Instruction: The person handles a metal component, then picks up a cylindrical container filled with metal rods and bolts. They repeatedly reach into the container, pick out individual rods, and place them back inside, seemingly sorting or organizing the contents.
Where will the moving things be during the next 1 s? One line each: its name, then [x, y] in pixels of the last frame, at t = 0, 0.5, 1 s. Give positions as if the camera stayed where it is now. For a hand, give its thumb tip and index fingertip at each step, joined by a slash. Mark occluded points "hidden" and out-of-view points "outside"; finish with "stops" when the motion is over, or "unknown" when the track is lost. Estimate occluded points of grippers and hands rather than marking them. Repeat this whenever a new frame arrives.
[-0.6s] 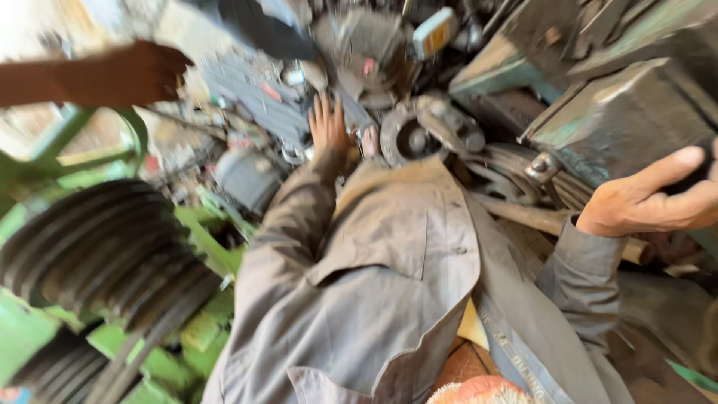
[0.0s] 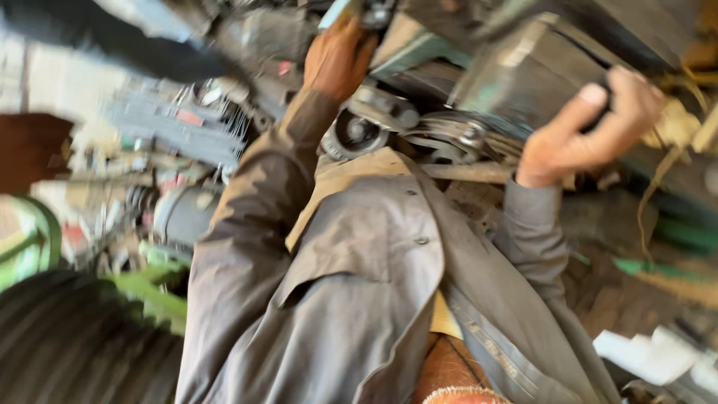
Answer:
left hand: [371, 43]/[359, 43] [312, 181]/[304, 179] [338, 164]/[326, 154]
right hand: [601, 90]/[618, 72] [598, 100]/[610, 81] [620, 82]/[626, 92]

